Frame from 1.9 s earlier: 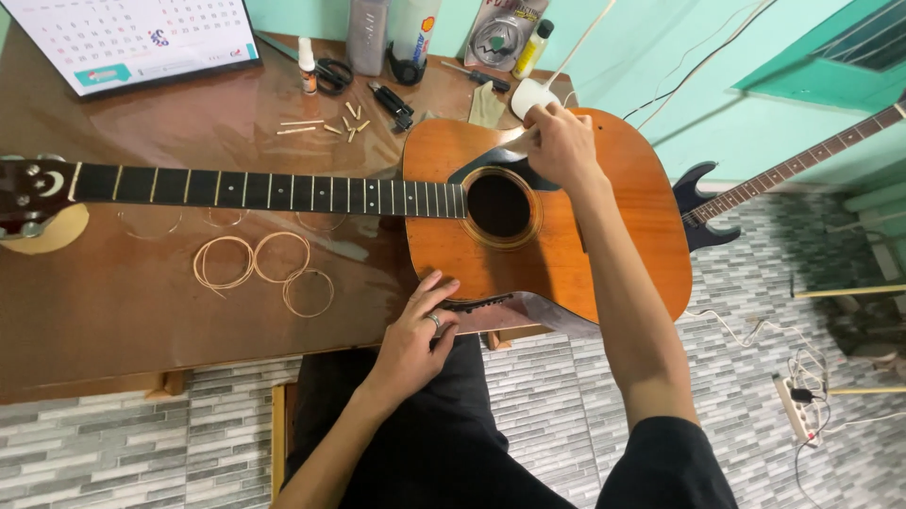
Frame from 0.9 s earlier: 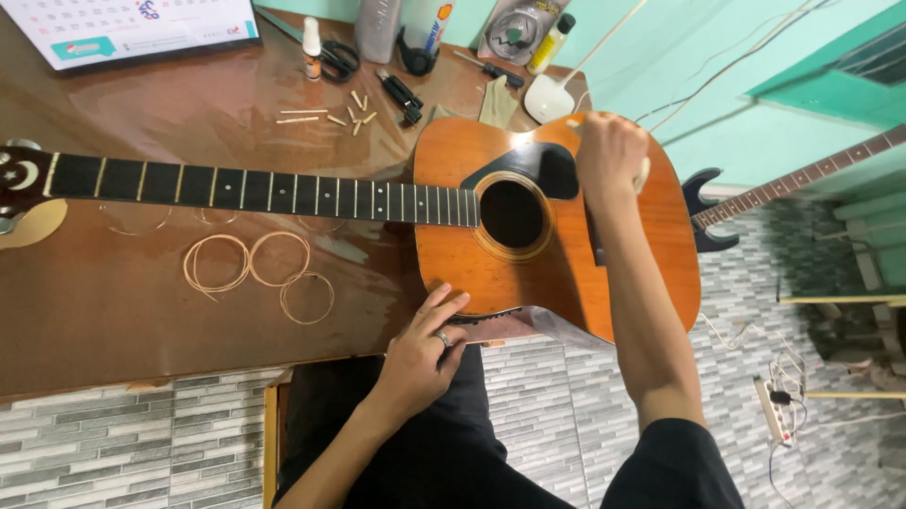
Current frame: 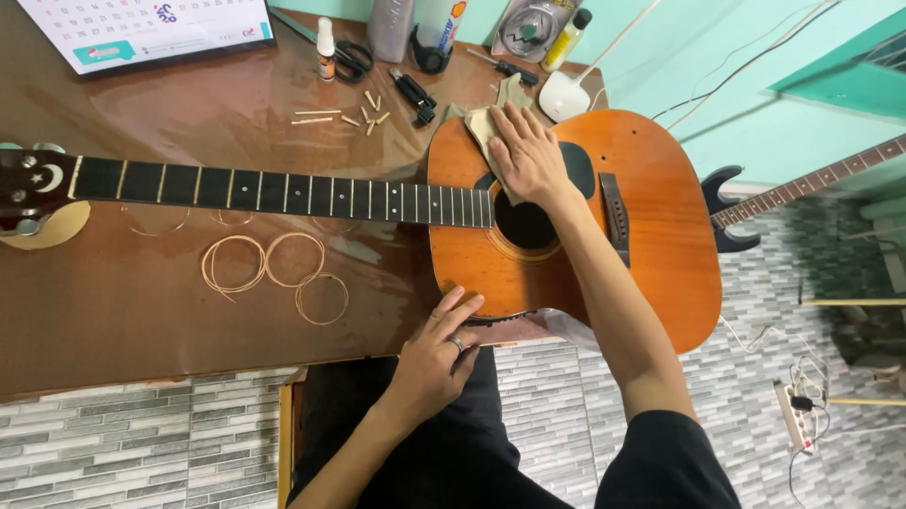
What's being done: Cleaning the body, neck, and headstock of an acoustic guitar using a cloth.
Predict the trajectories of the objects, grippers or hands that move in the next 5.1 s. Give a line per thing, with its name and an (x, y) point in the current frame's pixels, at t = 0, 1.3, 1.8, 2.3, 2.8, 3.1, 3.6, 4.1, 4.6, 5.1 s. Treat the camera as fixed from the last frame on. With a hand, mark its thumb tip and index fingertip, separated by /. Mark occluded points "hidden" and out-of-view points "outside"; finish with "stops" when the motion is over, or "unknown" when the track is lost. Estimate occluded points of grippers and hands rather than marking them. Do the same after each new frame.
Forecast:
folded beige cloth: (491, 139) (556, 147) (573, 263) (558, 129) (574, 265) (559, 156) (639, 141) (635, 299) (435, 280) (542, 318)
left hand: (479, 346)/(476, 348) (476, 343)/(474, 348) (477, 344)/(479, 344) (476, 345)/(473, 345) (479, 349)/(480, 346) (473, 352)/(476, 352) (469, 351)/(472, 337) (448, 341)/(450, 328) (387, 348)/(388, 344) (452, 375)/(423, 329)
right hand: (492, 140)/(494, 106) (538, 144)/(573, 119) (545, 266)/(579, 238) (535, 124)/(570, 103) (542, 263)/(583, 236) (532, 152)/(570, 128) (637, 132)/(648, 116) (620, 305)/(654, 297) (399, 293)/(442, 245) (572, 313)/(566, 304)

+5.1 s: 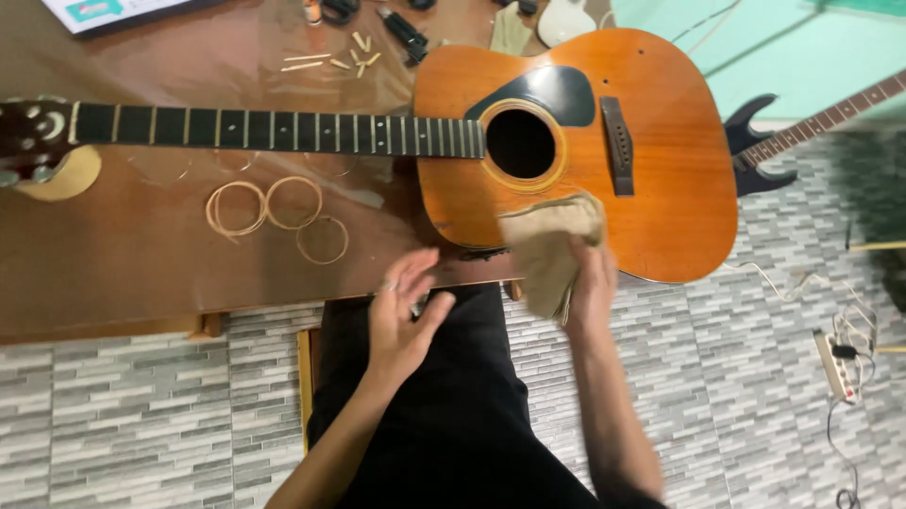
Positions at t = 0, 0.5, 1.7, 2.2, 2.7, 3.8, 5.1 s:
folded beige cloth: (549, 247) (444, 192) (472, 221) (617, 249) (720, 222) (492, 75) (370, 202)
left hand: (453, 295)/(425, 254) (421, 203)/(430, 182) (382, 137)/(383, 113) (384, 139)/(391, 119) (391, 139)/(391, 124) (392, 144)/(391, 115) (362, 168)/(354, 159)
right hand: (579, 240)/(574, 233) (425, 219)/(435, 178) (436, 249)/(462, 181) (585, 265)/(630, 219) (749, 192)/(732, 208) (476, 63)/(477, 58) (389, 162)/(388, 158)

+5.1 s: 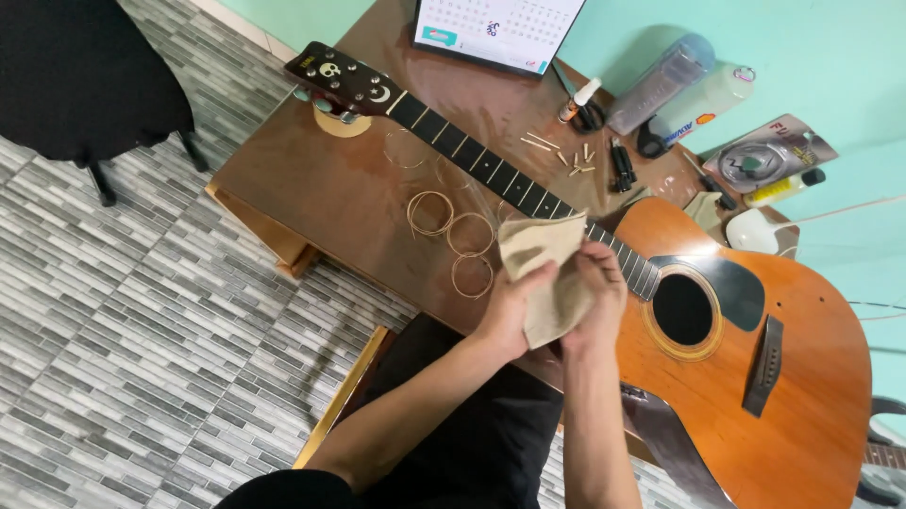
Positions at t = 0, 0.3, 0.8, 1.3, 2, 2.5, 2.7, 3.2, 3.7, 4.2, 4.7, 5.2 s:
folded beige cloth: (545, 276) (474, 258) (441, 164) (423, 215) (737, 191) (771, 213) (773, 221) (666, 225) (700, 204) (688, 202) stops
gray cloth: (628, 205) (628, 205) (628, 205) (628, 205) (628, 205) (628, 205) (676, 231) (619, 167) (546, 197) (584, 157) (827, 180) (805, 250)
small crumpled beige rag: (704, 211) (704, 211) (704, 211) (704, 211) (704, 211) (692, 217) (688, 228) (639, 166) (553, 184) (559, 150) (646, 180) (694, 200)
left hand: (570, 252)/(552, 238) (462, 237)/(468, 240) (444, 138)/(450, 137) (426, 211)/(423, 209) (600, 231)/(607, 237) (648, 209)/(668, 208) (674, 225)/(669, 229) (627, 165)/(621, 160) (548, 187)/(549, 172) (590, 141)/(566, 145) (659, 173)/(659, 170) (791, 213)/(742, 215)
right hand: (577, 256)/(581, 253) (594, 241)/(608, 226) (578, 254)/(594, 225) (557, 264)/(579, 231) (791, 184)/(785, 178) (836, 202)/(839, 199) (836, 211)/(844, 208) (731, 211)/(746, 217) (663, 180)/(669, 177) (557, 186)/(585, 177) (825, 190)/(837, 228) (783, 267)/(774, 272)

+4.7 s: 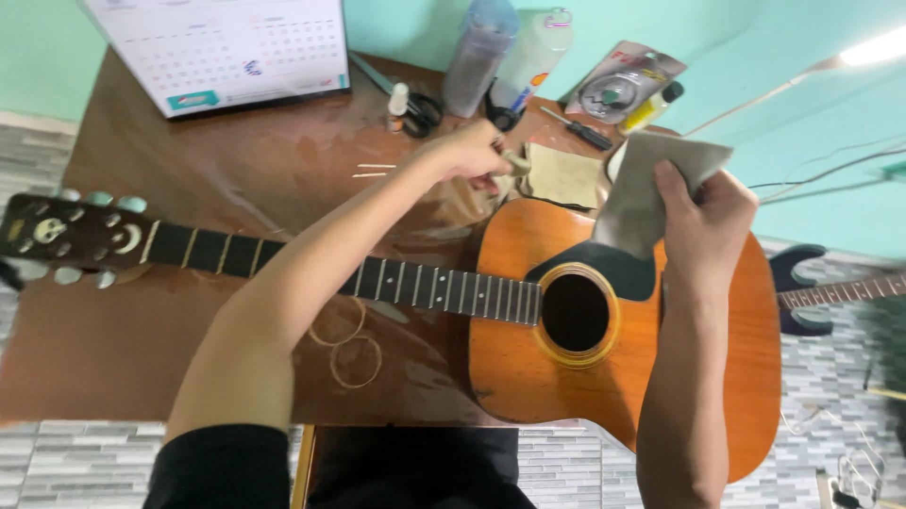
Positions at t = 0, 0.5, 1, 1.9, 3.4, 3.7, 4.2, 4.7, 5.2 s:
gray cloth: (651, 191) (658, 267) (478, 462) (73, 508) (35, 214) (85, 213) (52, 261) (64, 251) (104, 235)
small crumpled beige rag: (507, 167) (567, 159) stops
left hand: (508, 172)/(506, 170) (639, 206)/(600, 202) (467, 401)/(469, 393) (78, 460)/(100, 442) (67, 215)/(88, 226) (83, 229)/(128, 189) (163, 278)/(138, 246) (210, 201)/(156, 201) (140, 254)/(156, 229)
right hand: (666, 166)/(687, 211) (650, 264)/(644, 270) (474, 440)/(485, 430) (166, 501)/(128, 482) (425, 340)/(452, 283) (428, 340)/(453, 282) (424, 335)/(457, 279) (432, 338)/(457, 281) (432, 338)/(458, 280)

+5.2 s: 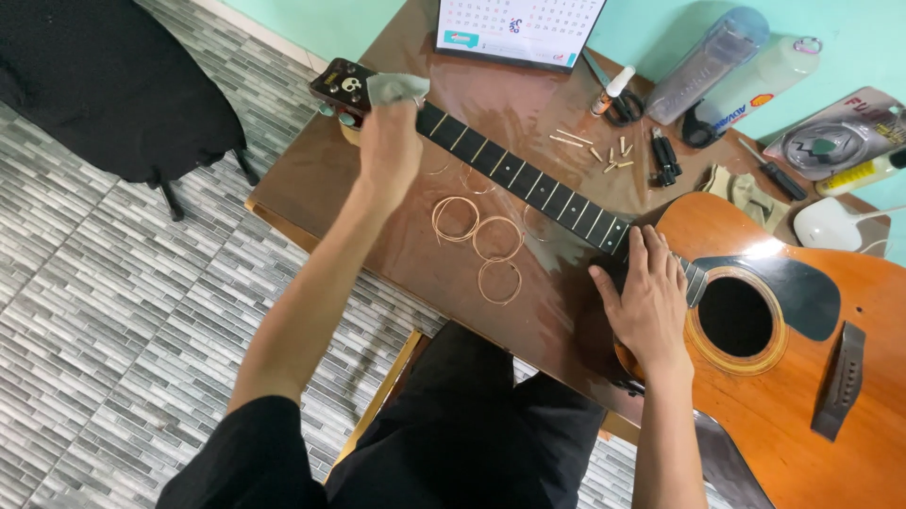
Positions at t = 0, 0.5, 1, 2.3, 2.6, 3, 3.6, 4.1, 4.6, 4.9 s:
gray cloth: (396, 91) (425, 115) (403, 97) (370, 56) (356, 190) hidden hidden hidden hidden hidden
white guitar nut: (403, 110) (403, 110) (403, 110) (403, 110) (389, 98) (390, 95) (408, 106) (415, 103) (403, 115) (413, 106)
left hand: (396, 123)/(414, 109) (436, 155)/(457, 122) (430, 117)/(429, 125) (335, 63)/(335, 42) (357, 113)/(352, 108) (380, 109)/(382, 104) (399, 128)/(406, 123) (398, 136)/(400, 115) stops
right hand: (595, 268)/(636, 229) (590, 264)/(635, 229) (595, 268)/(635, 228) (433, 94)/(416, 90) (398, 94)/(395, 88) (408, 99)/(407, 90) (424, 110)/(418, 108) (413, 122)/(423, 112) (419, 126)/(426, 97) (423, 122)/(425, 96)

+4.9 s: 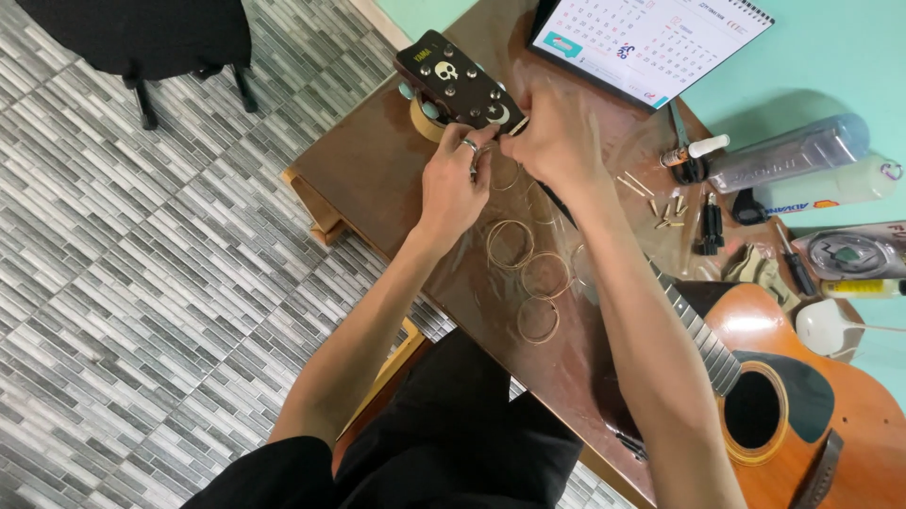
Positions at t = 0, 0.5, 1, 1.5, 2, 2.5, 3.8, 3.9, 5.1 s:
gray cloth: hidden hidden (444, 181) hidden hidden hidden (483, 203) (505, 224) (523, 123)
left hand: (481, 153)/(494, 128) (491, 134)/(499, 127) (484, 124)/(500, 139) (487, 132)/(478, 142) (463, 122)/(464, 145) (497, 132)/(488, 135) (499, 128)/(511, 124) (516, 164)/(537, 165) (510, 113)/(495, 125)
right hand: (517, 144)/(531, 119) (502, 143)/(535, 112) (498, 159)/(534, 116) (514, 126)/(515, 122) (523, 121)/(523, 130) (528, 123)/(519, 129) (481, 200)/(512, 150) (510, 221)/(519, 198) (532, 134)/(521, 135)

